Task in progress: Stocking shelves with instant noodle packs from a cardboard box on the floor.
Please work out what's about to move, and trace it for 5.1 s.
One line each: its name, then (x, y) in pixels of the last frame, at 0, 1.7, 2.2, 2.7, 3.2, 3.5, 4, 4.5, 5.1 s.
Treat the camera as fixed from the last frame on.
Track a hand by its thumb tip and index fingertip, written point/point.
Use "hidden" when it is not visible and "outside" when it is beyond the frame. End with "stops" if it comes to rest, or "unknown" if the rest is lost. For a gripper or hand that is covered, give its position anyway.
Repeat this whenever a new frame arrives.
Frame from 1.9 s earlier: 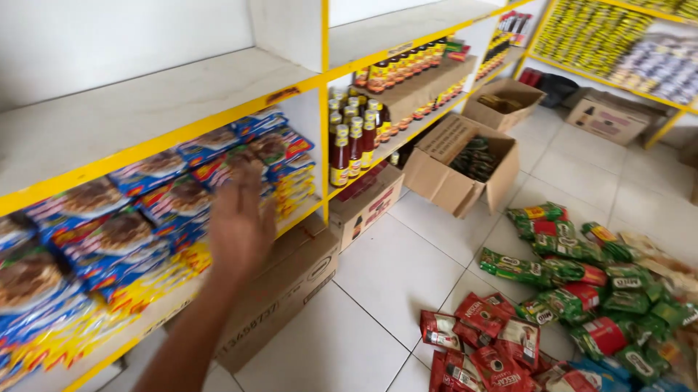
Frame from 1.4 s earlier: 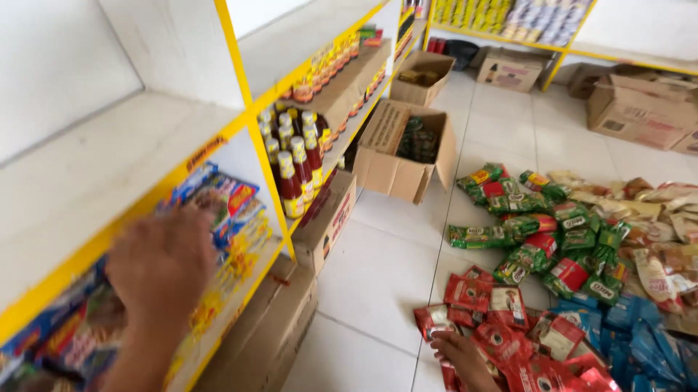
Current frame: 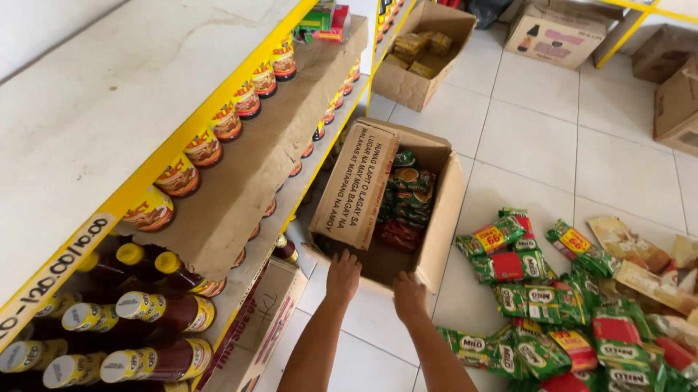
open cardboard box of noodle packs: (387, 205) outside outside outside outside outside outside outside outside
left hand: (353, 273)/(355, 263) outside outside outside outside outside outside outside outside

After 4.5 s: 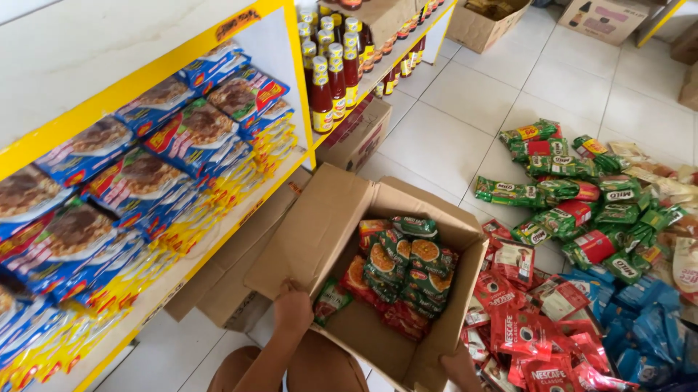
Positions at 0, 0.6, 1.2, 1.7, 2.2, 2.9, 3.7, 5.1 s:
open cardboard box of noodle packs: (387, 281) (381, 254) stops
green pancit canton pack: (384, 267) (384, 267) (387, 264) (384, 264) (385, 260) (351, 241) (31, 238) hidden
left hand: (309, 308)/(293, 283) (381, 286)/(371, 266) (383, 269)/(375, 258) (370, 272)/(365, 260) (376, 262)/(364, 249) (346, 267)/(326, 230) outside unknown
right hand: (442, 353)/(443, 336) (421, 298)/(436, 279) (395, 297)/(404, 281) (399, 281)/(399, 275) (402, 263)/(404, 257) (377, 262)/(384, 233) (157, 265)/(131, 186) unknown

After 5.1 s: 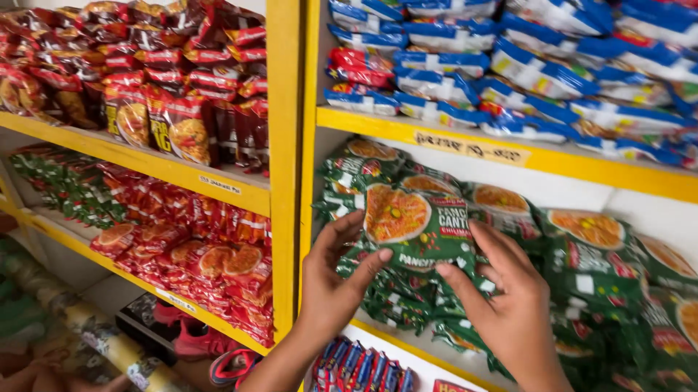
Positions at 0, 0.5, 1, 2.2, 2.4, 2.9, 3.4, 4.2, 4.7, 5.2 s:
green pancit canton pack: (418, 229) (358, 164) (358, 159) (371, 148) stops
left hand: (388, 256)/(363, 217) (337, 162)/(316, 141) (347, 181)/(339, 151) (367, 279)/(359, 252) (426, 366)/(422, 338) outside outside outside outside outside
right hand: (447, 271)/(472, 224) (376, 168)/(396, 146) (366, 178)/(374, 154) (440, 292)/(459, 264) outside/(530, 375) outside outside outside outside outside

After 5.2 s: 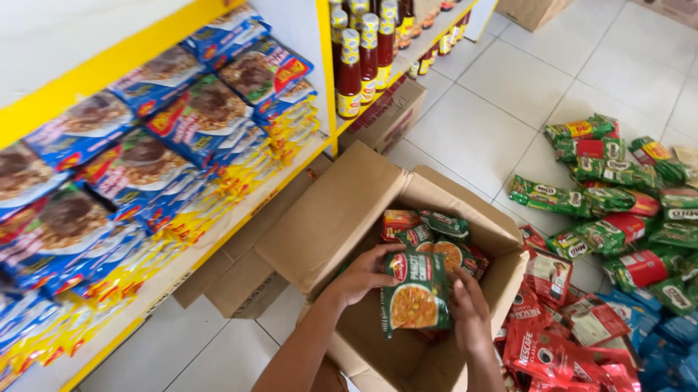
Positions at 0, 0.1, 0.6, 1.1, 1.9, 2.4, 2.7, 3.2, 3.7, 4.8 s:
green pancit canton pack: (416, 291) (405, 291) (328, 279) (93, 376) hidden hidden hidden hidden hidden hidden
left hand: (396, 279)/(398, 244) (389, 276)/(389, 240) (344, 309)/(293, 277) outside unknown
right hand: (454, 286)/(452, 271) (436, 276)/(438, 255) (366, 278)/(378, 254) (212, 333)/(210, 280) unknown

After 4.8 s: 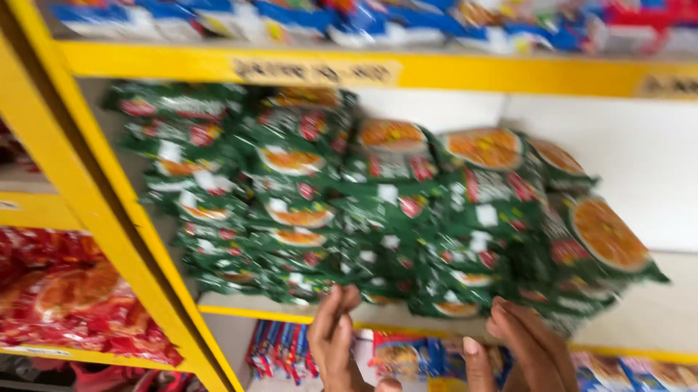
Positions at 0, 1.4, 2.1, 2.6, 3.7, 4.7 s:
green pancit canton pack: hidden outside outside outside outside (391, 219)
left hand: (380, 362)/(340, 307) outside outside outside outside (345, 252)/(321, 205)
right hand: (473, 338)/(501, 314) outside outside outside outside (419, 293)/(445, 221)

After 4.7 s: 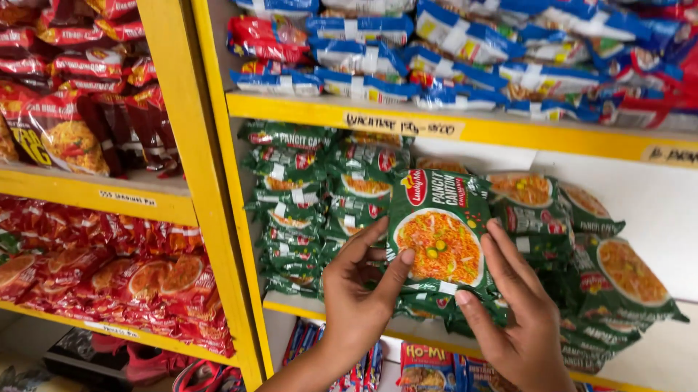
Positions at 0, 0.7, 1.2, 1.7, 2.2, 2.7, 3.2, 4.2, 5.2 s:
green pancit canton pack: (440, 236) (445, 182) (440, 181) (441, 177) (446, 181) (446, 181) hidden hidden hidden
left hand: (407, 256)/(388, 221) (439, 200)/(422, 158) (404, 189)/(406, 153) (420, 196)/(424, 166) (443, 214)/(438, 182) outside/(553, 381) outside outside outside
right hand: (463, 292)/(486, 238) (467, 207)/(480, 175) (467, 200)/(468, 177) (459, 198)/(462, 174) (477, 212)/(500, 180) outside outside outside outside

